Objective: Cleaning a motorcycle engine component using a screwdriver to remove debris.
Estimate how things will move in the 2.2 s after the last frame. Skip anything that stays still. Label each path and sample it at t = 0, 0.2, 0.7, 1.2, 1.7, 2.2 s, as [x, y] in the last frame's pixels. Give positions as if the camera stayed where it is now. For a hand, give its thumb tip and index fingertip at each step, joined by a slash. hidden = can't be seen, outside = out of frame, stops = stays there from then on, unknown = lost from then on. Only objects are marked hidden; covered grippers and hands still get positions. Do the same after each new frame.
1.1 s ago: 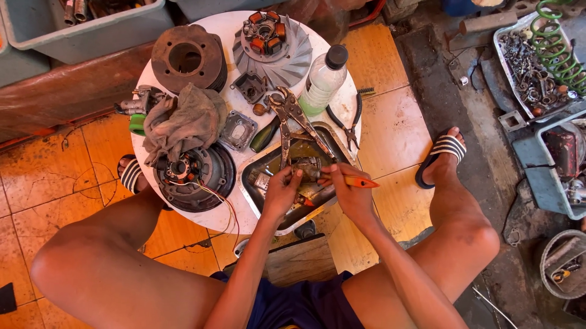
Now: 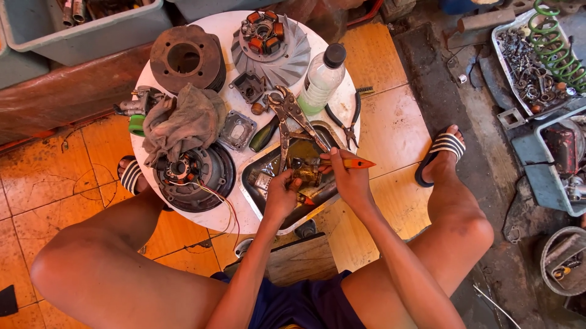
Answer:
orange-handled brush: [353, 164] [350, 159] [352, 158] [365, 164] [361, 169] [358, 170]
left hand: [297, 178]/[297, 173] [298, 179]/[298, 174] [298, 180]/[293, 172] [300, 164]/[303, 174] [301, 172]/[301, 177] [306, 172]/[307, 168]
right hand: [333, 149]/[320, 156] [331, 146]/[318, 156] [336, 143]/[321, 156] [344, 149]/[332, 156] [340, 159]/[334, 168] [343, 159]/[334, 168]

